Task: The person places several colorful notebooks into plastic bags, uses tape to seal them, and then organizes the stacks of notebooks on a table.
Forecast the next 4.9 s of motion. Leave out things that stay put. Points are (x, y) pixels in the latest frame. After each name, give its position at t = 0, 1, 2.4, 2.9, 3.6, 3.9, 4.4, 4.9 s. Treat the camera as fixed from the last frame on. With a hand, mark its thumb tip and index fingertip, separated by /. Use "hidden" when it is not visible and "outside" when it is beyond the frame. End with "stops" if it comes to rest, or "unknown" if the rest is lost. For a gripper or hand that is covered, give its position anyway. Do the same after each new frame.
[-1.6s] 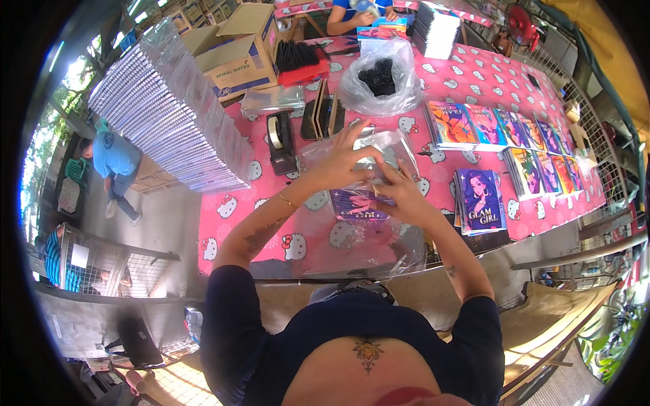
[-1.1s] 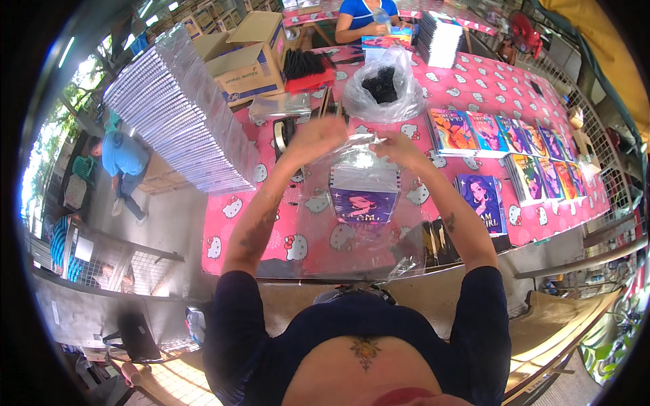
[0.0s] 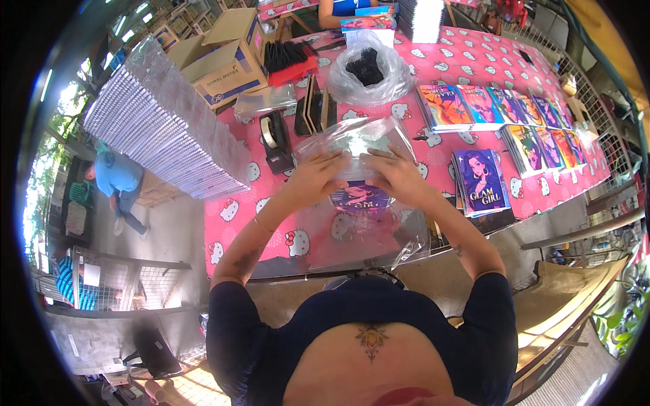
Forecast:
plastic-wrapped bundle of purple notebooks: (360, 185) (361, 180) (359, 177) (366, 170) (344, 194) (341, 195) (345, 191) (354, 190)
left hand: (346, 186)/(350, 159) (293, 144)/(287, 143) (365, 166)/(361, 148) (323, 193)/(308, 165) (273, 152)/(273, 154) (269, 168)/(269, 168) (312, 166)/(314, 155) (360, 163)/(361, 157)
right hand: (371, 183)/(365, 159) (369, 160)/(372, 150) (379, 154)/(388, 136) (384, 183)/(391, 159) (342, 192)/(338, 165) (325, 188)/(326, 168) (337, 196)/(331, 173) (377, 204)/(360, 181)

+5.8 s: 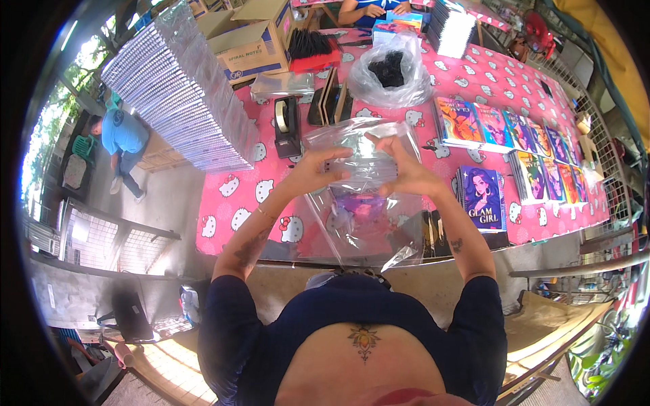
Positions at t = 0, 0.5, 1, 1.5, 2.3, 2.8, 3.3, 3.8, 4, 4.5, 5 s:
plastic-wrapped bundle of purple notebooks: (361, 185) (360, 182) (359, 187) (359, 177) (356, 180) (362, 178) (358, 184) (240, 200) (222, 195) stops
stack of Glam Girl spiral notebooks: (481, 200) (481, 200) (481, 200) (481, 200) (481, 200) (481, 200) (481, 200) (481, 200) (481, 200) (480, 200) (503, 208)
left hand: (347, 168)/(350, 149) (348, 167)/(353, 151) (345, 182)/(354, 164) (353, 164)/(347, 148) (279, 141)/(281, 144) (359, 150)/(352, 143) (327, 172)/(332, 154) (225, 206)/(220, 210) (207, 203)/(208, 212) (435, 191)/(425, 179) (466, 227)/(485, 216)
right hand: (375, 184)/(373, 136) (374, 171)/(362, 140) (371, 190)/(367, 166) (371, 167)/(372, 151) (372, 157)/(372, 144) (374, 158)/(375, 143) (381, 179)/(391, 146) (438, 161)/(444, 145) (479, 176)/(486, 168) (500, 193)/(494, 199) (511, 214)/(498, 209)

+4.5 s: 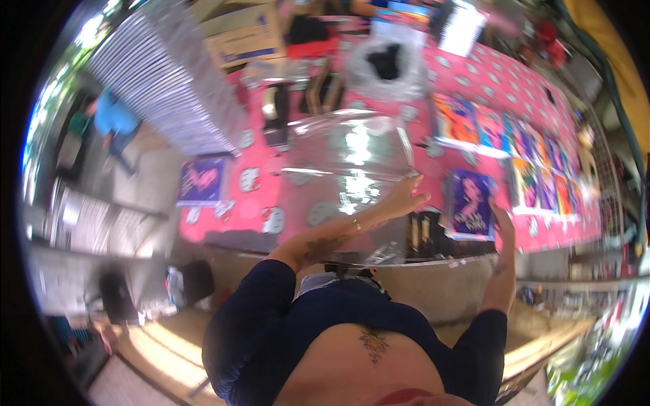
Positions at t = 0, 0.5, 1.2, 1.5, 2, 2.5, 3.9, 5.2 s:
stack of Glam Girl spiral notebooks: (470, 205) (494, 218) (484, 216) (480, 216) (487, 221) (460, 205) (347, 178) (346, 176)
clear plastic wrapping sheet: (347, 183) (347, 183) (347, 183) (347, 183) (347, 183) (347, 183) (348, 174) (352, 167)
left hand: (424, 192)/(415, 178) (453, 233)/(473, 223) (453, 218)/(456, 183) (453, 223)/(454, 188) (478, 237)/(499, 183) (439, 206)/(426, 179) (288, 179)/(292, 175) (290, 156)/(293, 155)
right hand: (493, 199)/(485, 205) (501, 223)/(488, 216) (480, 233)/(506, 209) (482, 233)/(501, 208) (472, 229)/(490, 213) (477, 229)/(484, 200) (400, 203)/(401, 202) (331, 217)/(337, 191)

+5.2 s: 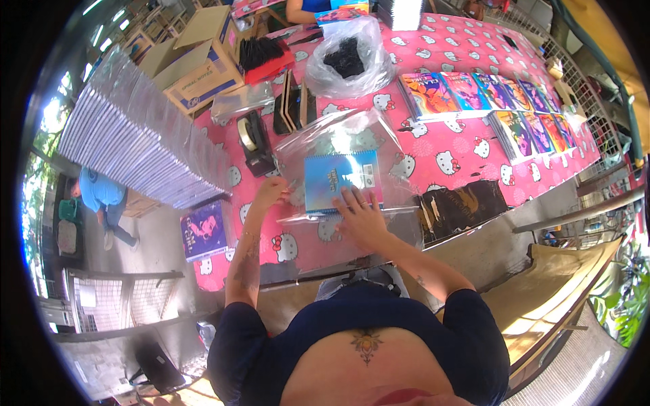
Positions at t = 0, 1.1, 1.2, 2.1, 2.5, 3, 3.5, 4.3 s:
left hand: (283, 180)/(284, 178) (337, 154)/(341, 144) (339, 165)/(346, 154) (347, 193)/(350, 180) (284, 195)/(276, 184) (254, 166)/(253, 163) (344, 186)/(335, 192) (322, 205)/(318, 190)
right hand: (341, 227)/(339, 200) (339, 225)/(335, 198) (337, 224)/(333, 198) (358, 211)/(356, 184) (361, 215)/(360, 190) (361, 216)/(358, 192) (359, 218)/(358, 193) (363, 138)/(359, 143)

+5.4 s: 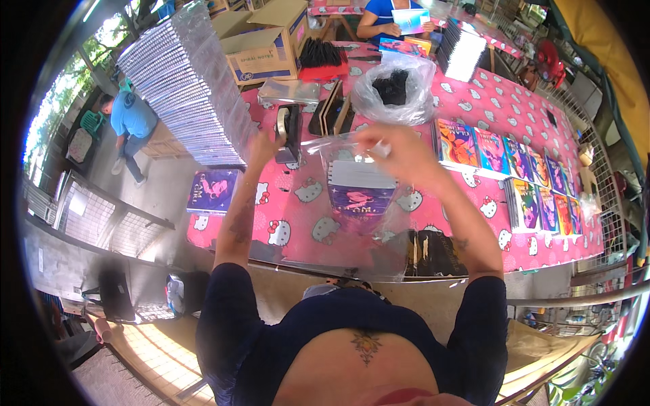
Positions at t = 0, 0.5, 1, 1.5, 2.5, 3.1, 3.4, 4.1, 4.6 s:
clear plastic wrapping sheet: (362, 175) (351, 177) (357, 177) (366, 177) (367, 173) (365, 183) (365, 190) (367, 181) (367, 183)
left hand: (280, 134)/(274, 134) (281, 152)/(280, 152) (334, 151)/(341, 144) (369, 160)/(373, 157) (365, 146)/(355, 144) (351, 163)/(359, 142) (350, 192)/(358, 167) (372, 154)/(369, 126) (357, 173)/(357, 157)
right hand: (364, 152)/(362, 138) (324, 173)/(337, 148) (345, 155)/(353, 138) (409, 165)/(417, 142) (374, 143)/(375, 140) (377, 190)/(377, 139) (374, 195)/(373, 176) (375, 188)/(374, 165) (374, 180)/(375, 153)

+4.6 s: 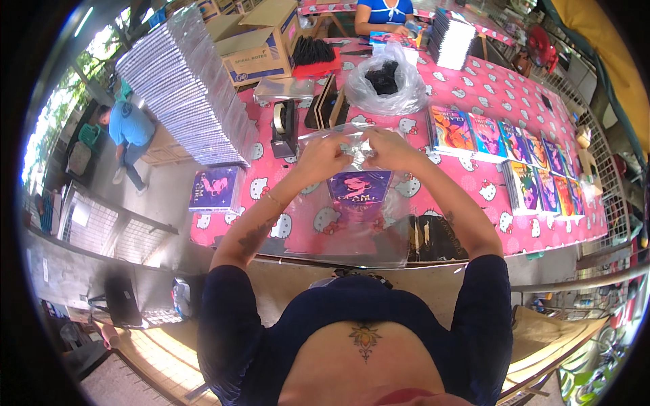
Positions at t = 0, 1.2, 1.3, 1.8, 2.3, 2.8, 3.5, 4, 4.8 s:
stack of Glam Girl spiral notebooks: (360, 178) (358, 173) (357, 175) (353, 179) (363, 176) (360, 184) (345, 181) (345, 180) (356, 182)
clear plastic wrapping sheet: (360, 170) (357, 167) (357, 168) (354, 172) (363, 171) (358, 171) (342, 170) (344, 167) (358, 170)
left hand: (349, 160)/(347, 145) (271, 153)/(271, 155) (267, 149)/(265, 151) (349, 156)/(348, 150) (368, 177)/(367, 143) (338, 159)/(331, 142) (277, 142)/(279, 142) (323, 142)/(330, 130) (356, 152)/(359, 149)
right hand: (366, 166)/(365, 139) (368, 153)/(367, 143) (367, 153)/(367, 143) (361, 155)/(363, 135) (334, 215)/(315, 206) (380, 171)/(382, 149) (329, 167)/(334, 148) (325, 164)/(329, 144) (376, 195)/(367, 170)

